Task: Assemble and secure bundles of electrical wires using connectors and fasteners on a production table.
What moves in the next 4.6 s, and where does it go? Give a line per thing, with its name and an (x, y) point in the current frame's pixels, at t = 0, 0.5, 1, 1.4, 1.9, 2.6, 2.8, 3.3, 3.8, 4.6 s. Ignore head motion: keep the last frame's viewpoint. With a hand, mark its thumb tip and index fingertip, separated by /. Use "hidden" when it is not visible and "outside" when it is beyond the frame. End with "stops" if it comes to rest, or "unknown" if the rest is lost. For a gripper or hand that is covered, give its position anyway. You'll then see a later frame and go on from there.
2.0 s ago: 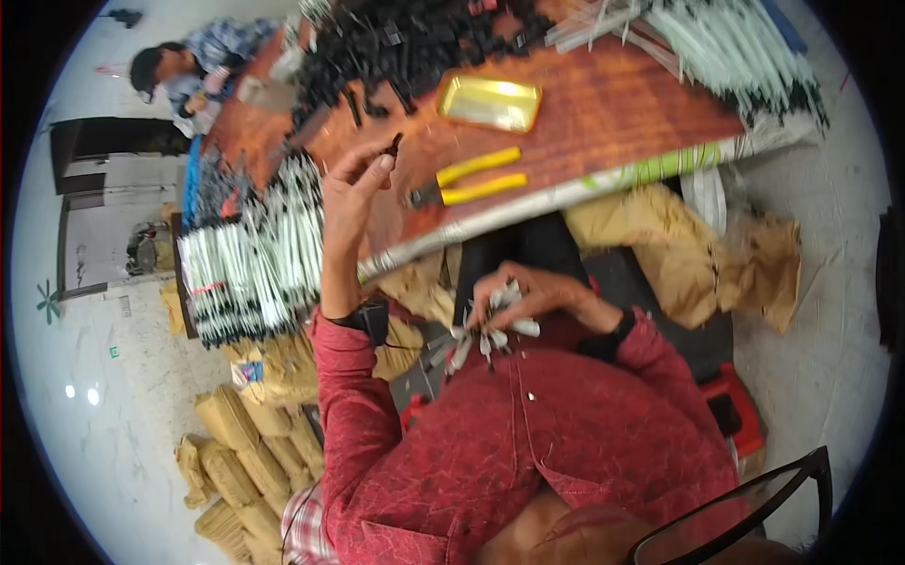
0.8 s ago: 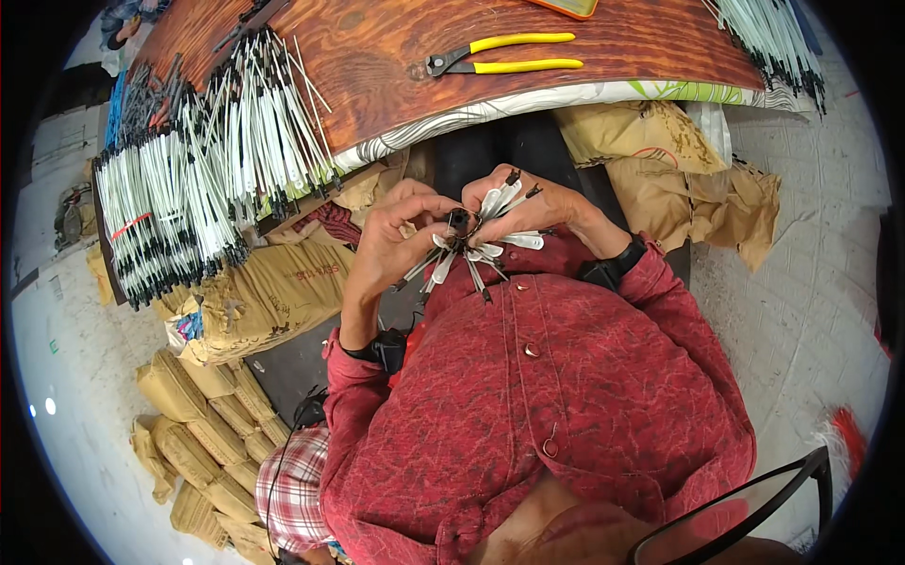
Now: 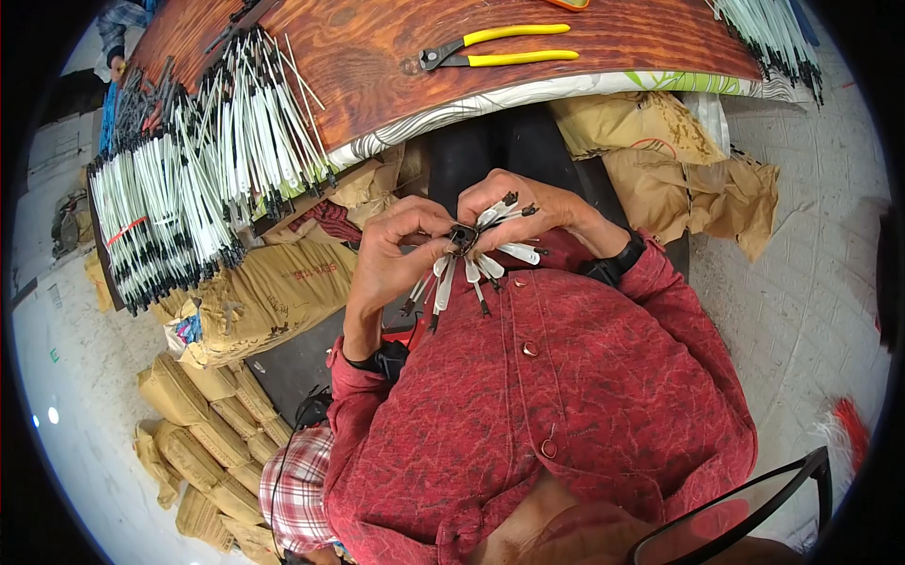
black plastic hub connector: (462, 236) (462, 230) (459, 238) (456, 247) (449, 255) (445, 261) (445, 243) (452, 235) (453, 239) (455, 250)
left hand: (452, 246)/(450, 233) (451, 241)/(451, 218) (450, 248)/(458, 226) (447, 253)/(448, 237) (444, 268)/(447, 237) (442, 269)/(449, 250) (443, 256)/(445, 232) (446, 243)/(438, 218) (441, 245)/(431, 227) (438, 256)/(448, 238)
right hand: (478, 259)/(484, 237) (480, 255)/(481, 235) (476, 260)/(479, 239) (475, 262)/(471, 240) stops

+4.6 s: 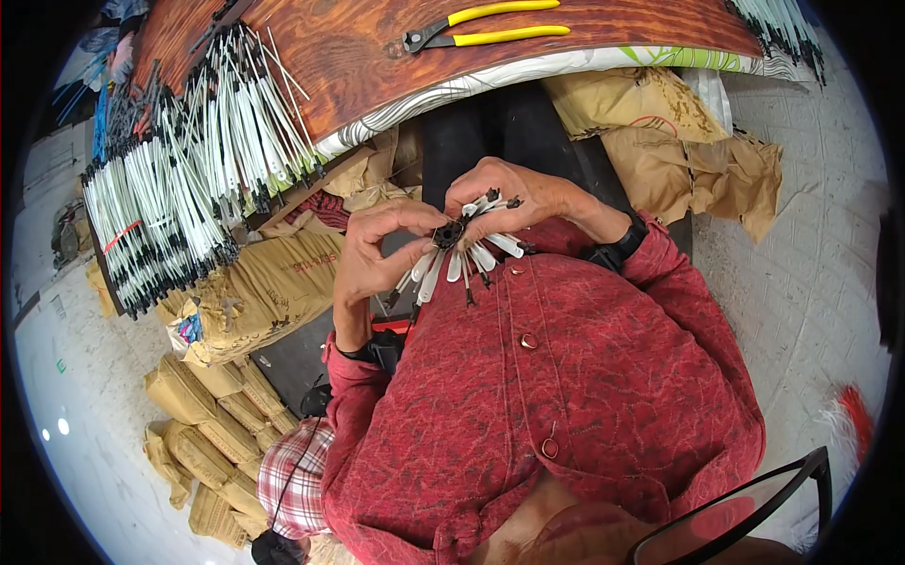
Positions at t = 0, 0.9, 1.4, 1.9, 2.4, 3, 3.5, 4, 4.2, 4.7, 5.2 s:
left hand: (431, 243)/(441, 224) (443, 256)/(447, 228) (448, 249)/(447, 231) (446, 247)/(450, 223) (416, 259)/(446, 228) (436, 265)/(446, 232) (446, 262)/(448, 232) (442, 256)/(447, 236) (444, 254)/(448, 233) (439, 250)/(441, 222) (442, 262)/(444, 226)

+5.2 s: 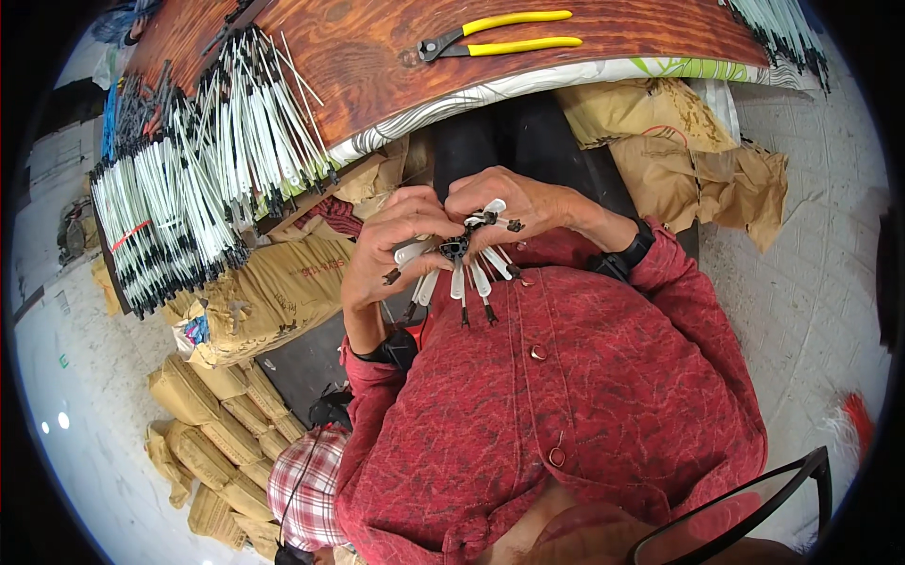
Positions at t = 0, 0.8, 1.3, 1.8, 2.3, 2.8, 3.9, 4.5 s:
bundle of white ribs with black tips: (458, 253) (455, 257) (454, 258) (444, 249) stops
black plastic hub connector: (454, 247) (453, 252) (448, 254) (436, 243) (435, 242) (436, 241) (439, 235) (443, 238)
left hand: (454, 270)/(457, 234) (451, 267)/(433, 248) (444, 267)/(426, 253) (430, 257)/(416, 241) (432, 255)/(430, 234) (434, 255)/(427, 224) (441, 251)/(433, 218) (443, 253)/(435, 219)
right hand: (469, 262)/(467, 227) (482, 249)/(468, 223) (473, 239)/(473, 225) (455, 236)/(460, 219) (452, 229)/(456, 217) (455, 230)/(451, 221) (454, 216)/(470, 185) (461, 244)/(451, 213)

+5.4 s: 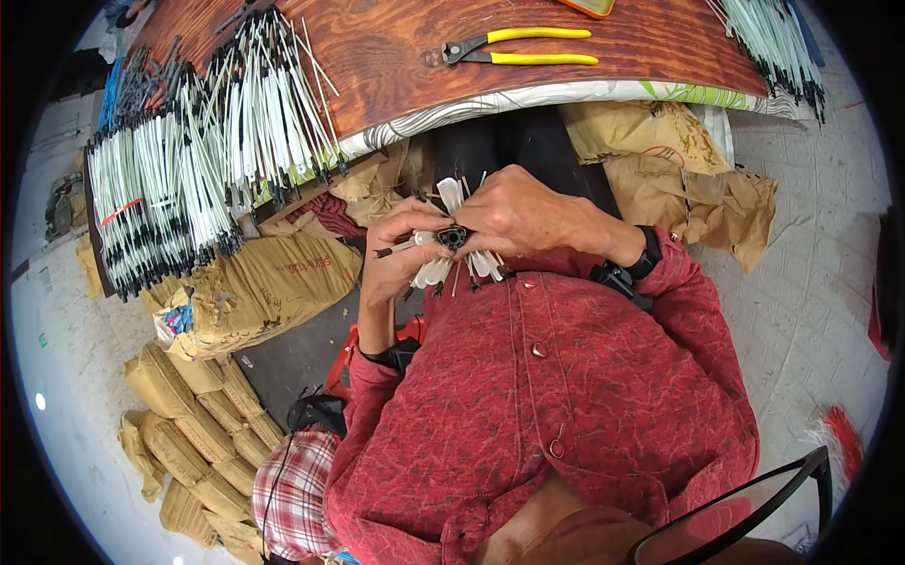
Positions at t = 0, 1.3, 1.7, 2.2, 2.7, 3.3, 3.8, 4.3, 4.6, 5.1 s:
bundle of white ribs with black tips: (451, 242) (453, 237) (453, 225) (451, 220) (449, 226) (433, 207) (423, 197) (427, 190) (417, 193) (413, 193)
black plastic hub connector: (452, 237) (453, 234) (452, 224) (449, 219) (449, 224) (435, 204) (425, 194) (428, 187) (421, 191) (415, 190)
left hand: (445, 252)/(445, 221) (441, 233)/(425, 200) (441, 224)/(419, 199) (434, 217)/(421, 188) (437, 220)/(420, 182) (390, 210)/(383, 189) (440, 239)/(410, 210) (442, 221)/(412, 187) (440, 208)/(409, 187) (429, 201)/(407, 183)
right hand: (468, 260)/(479, 230) (465, 259)/(458, 222) (459, 249)/(451, 210) (454, 244)/(444, 205) (453, 248)/(443, 213) (436, 232)/(435, 196) (422, 218)/(446, 194) (422, 211)/(451, 188) (427, 208)/(446, 192) (439, 213)/(440, 189)

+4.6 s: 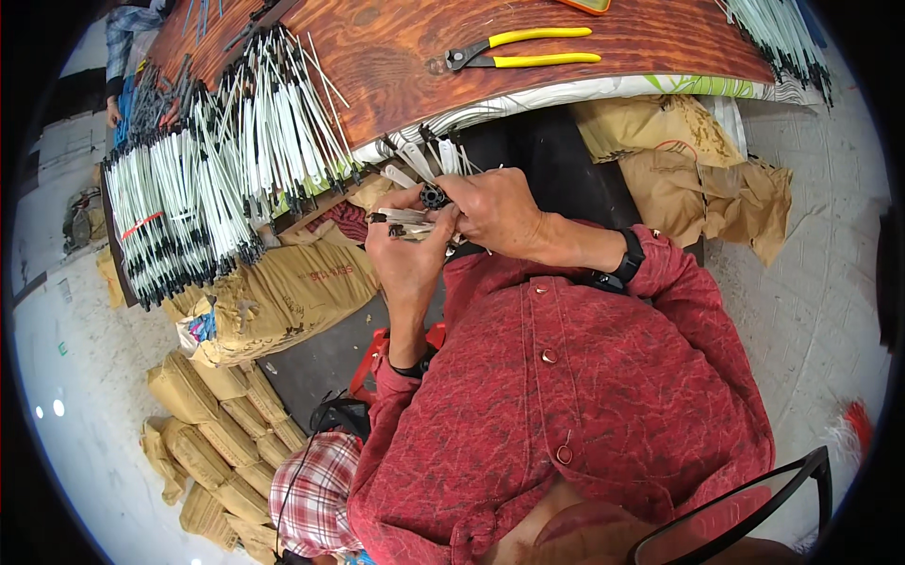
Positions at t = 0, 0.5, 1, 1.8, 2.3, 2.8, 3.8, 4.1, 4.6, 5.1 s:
bundle of white ribs with black tips: (428, 198) (425, 198) (427, 202) (421, 206) (456, 223) (453, 225) (463, 233) (462, 234) (464, 236) (474, 239)
black plastic hub connector: (433, 196) (427, 195) (428, 199) (420, 203) (453, 218) (450, 221) (462, 230) (461, 230) (463, 232) (468, 236)
left hand: (452, 212)/(421, 192) (441, 205)/(419, 188) (443, 208)/(420, 190) (439, 216)/(423, 200) (467, 233)/(455, 210) (466, 235)/(454, 211) (473, 247)/(464, 213) (471, 248)/(464, 216) (474, 245)/(469, 218) (477, 252)/(473, 222)
right hand: (439, 212)/(457, 196) (451, 217)/(451, 193) (467, 221)/(448, 185) (498, 241)/(473, 214) (500, 209)/(490, 201) (485, 221)/(480, 206) (499, 220)/(485, 215) (503, 222)/(487, 219) (507, 238)/(491, 233) (523, 195)/(510, 195)

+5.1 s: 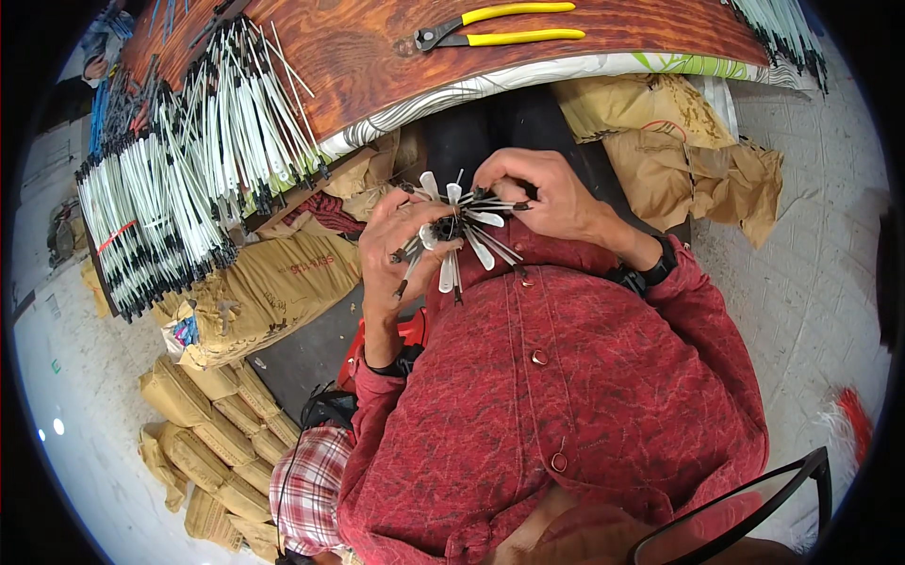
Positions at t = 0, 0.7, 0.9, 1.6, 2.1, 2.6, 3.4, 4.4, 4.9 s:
bundle of white ribs with black tips: (451, 230) (443, 233) (443, 233) (438, 223) (424, 201) (422, 206) (415, 208) (424, 206) (427, 203)
black plastic hub connector: (445, 227) (441, 230) (441, 230) (438, 219) (428, 198) (424, 203) (418, 203) (424, 204) (427, 201)
left hand: (455, 243)/(450, 212) (445, 247)/(439, 210) (447, 249)/(439, 210) (450, 242)/(441, 195) (403, 228)/(371, 200) (426, 243)/(407, 222) (437, 212)/(418, 183) (443, 209)/(432, 191) (447, 208)/(432, 189)
right hand: (503, 182)/(489, 182) (465, 225)/(453, 208) (466, 230)/(458, 213) (458, 231)/(443, 208) (439, 220)/(432, 188) (435, 224)/(430, 191) (438, 213)/(428, 189) (451, 196)/(448, 188) (450, 203)/(458, 185)

